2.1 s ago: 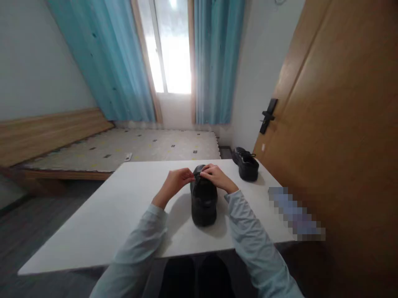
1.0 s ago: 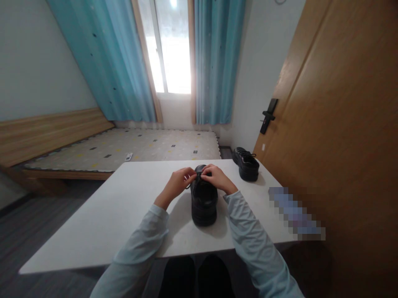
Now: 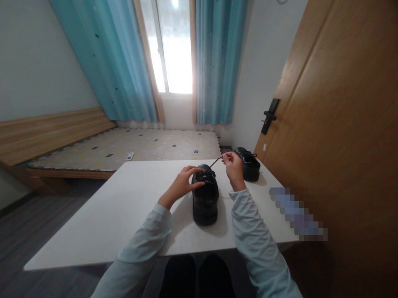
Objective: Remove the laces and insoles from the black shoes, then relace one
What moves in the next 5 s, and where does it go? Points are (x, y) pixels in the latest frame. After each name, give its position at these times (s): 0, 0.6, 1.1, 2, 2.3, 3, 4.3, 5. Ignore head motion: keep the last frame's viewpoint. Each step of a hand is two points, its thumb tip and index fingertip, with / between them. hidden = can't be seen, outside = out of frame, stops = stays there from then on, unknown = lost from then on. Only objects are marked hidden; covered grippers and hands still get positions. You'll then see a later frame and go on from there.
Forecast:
black shoelace: (210, 169) (211, 168) (212, 170) (209, 175) (209, 175) (211, 175) (207, 177) (207, 179)
left hand: (205, 183)/(204, 172) (204, 183)/(202, 172) (203, 184)/(201, 172) (204, 184)/(202, 169) (205, 184)/(206, 173) (206, 184)/(212, 178) (206, 186)/(204, 175) (205, 184)/(205, 181)
right hand: (223, 153)/(223, 157) (231, 151)/(230, 154) (235, 150)/(234, 153) (214, 171)/(218, 169) (213, 173)/(219, 173) (217, 177)/(218, 176) (213, 183)/(208, 177) (210, 181)/(208, 181)

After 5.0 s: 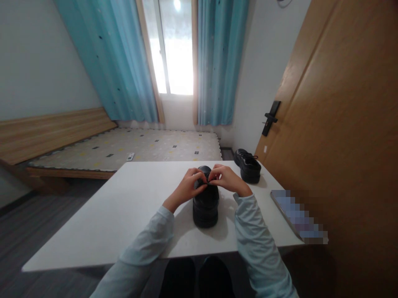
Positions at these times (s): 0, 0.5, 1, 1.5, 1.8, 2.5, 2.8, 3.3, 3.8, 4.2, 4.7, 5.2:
left hand: (205, 186)/(206, 183) (202, 179)/(201, 178) (203, 178)/(202, 177) (206, 186)/(204, 185) (206, 193)/(204, 189) (197, 173)/(196, 172) (200, 176)/(197, 177) (199, 175)/(196, 178) (200, 176)/(197, 178) (196, 178)/(193, 181) (196, 179)/(199, 178) (201, 177)/(198, 178)
right hand: (211, 183)/(209, 183) (210, 173)/(213, 172) (208, 174)/(211, 172) (208, 185)/(209, 182) (210, 196)/(207, 192) (214, 168)/(214, 169) (210, 173)/(213, 174) (209, 172)/(212, 176) (210, 172)/(214, 175) (211, 175)/(215, 176) (214, 177)/(213, 174) (209, 175)/(212, 177)

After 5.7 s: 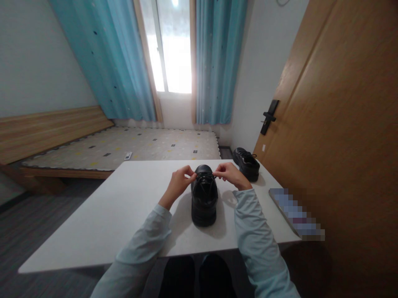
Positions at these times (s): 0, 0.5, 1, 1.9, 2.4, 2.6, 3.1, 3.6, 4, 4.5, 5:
left hand: (196, 175)/(193, 178) (194, 177)/(197, 176) (193, 178)/(192, 179) (191, 186)/(188, 186) (191, 183)/(191, 185) (192, 179)/(195, 177) (204, 179)/(201, 179) (200, 176)/(199, 178) (197, 177)/(194, 179) (195, 181)/(195, 182) (194, 187)/(192, 189)
right hand: (213, 174)/(216, 176) (213, 178)/(213, 175) (218, 178)/(218, 179) (219, 184)/(222, 183) (219, 184)/(220, 183) (221, 178)/(219, 177) (204, 175)/(208, 176) (207, 175)/(210, 177) (211, 176)/(218, 177) (218, 180)/(217, 181) (220, 185)/(224, 184)

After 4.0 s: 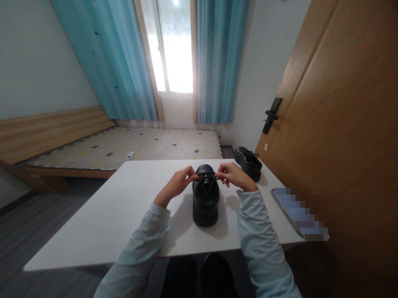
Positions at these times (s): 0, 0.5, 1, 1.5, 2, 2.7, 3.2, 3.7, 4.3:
left hand: (198, 176)/(195, 179) (196, 181)/(196, 181) (195, 187)/(193, 189) (204, 175)/(203, 174) (206, 175)/(202, 179) (200, 174)/(195, 177) (198, 178)/(190, 181) (197, 181)/(192, 183) (200, 182)/(201, 176)
right hand: (212, 175)/(220, 177) (219, 179)/(218, 181) (222, 185)/(225, 183) (211, 171)/(216, 176) (206, 174)/(212, 176) (214, 173)/(219, 174) (216, 178)/(222, 177) (216, 180)/(223, 178) (217, 173)/(216, 171)

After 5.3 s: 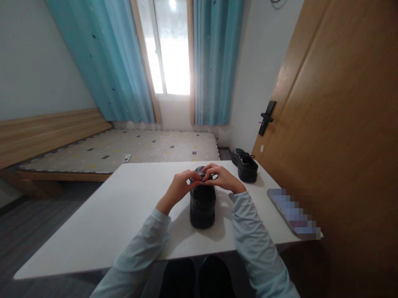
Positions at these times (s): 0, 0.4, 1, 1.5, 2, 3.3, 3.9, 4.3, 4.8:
black shoelace: (202, 180) (204, 180) (207, 179) (207, 188) (207, 191) (199, 174) (205, 173) (202, 170) (199, 175)
left hand: (202, 182)/(200, 182) (204, 183)/(204, 182) (207, 184)/(208, 186) (208, 205)/(215, 208) (210, 217)/(221, 218) (193, 166)/(191, 167) (203, 176)/(196, 184) (200, 168)/(196, 172) (202, 170)/(200, 169)
right hand: (203, 184)/(204, 182) (201, 187)/(199, 177) (199, 189)/(197, 178) (200, 189)/(197, 178) (199, 190)/(197, 178) (202, 179)/(201, 179) (206, 170)/(204, 169) (204, 169)/(202, 168) (200, 180)/(197, 176)

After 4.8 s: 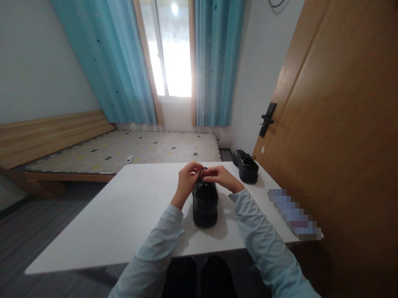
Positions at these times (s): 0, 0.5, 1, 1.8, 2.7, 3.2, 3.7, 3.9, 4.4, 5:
black shoelace: (202, 175) (208, 176) (208, 174) (208, 177) (205, 179) stops
left hand: (204, 171)/(203, 170) (210, 177)/(205, 176) (208, 177)/(208, 178) (207, 180)/(205, 180) (198, 168)/(198, 173) (195, 165)/(193, 171) (195, 164)/(192, 170) (196, 166)/(192, 172) (198, 170)/(193, 176) (201, 173)/(199, 177)
right hand: (203, 181)/(200, 177) (207, 174)/(207, 173) (207, 173)/(205, 171) (212, 170)/(209, 172) (216, 169)/(214, 171) (220, 166)/(219, 172) (221, 166)/(222, 173) (221, 166)/(223, 175) (221, 166)/(223, 174) (219, 167)/(220, 163)

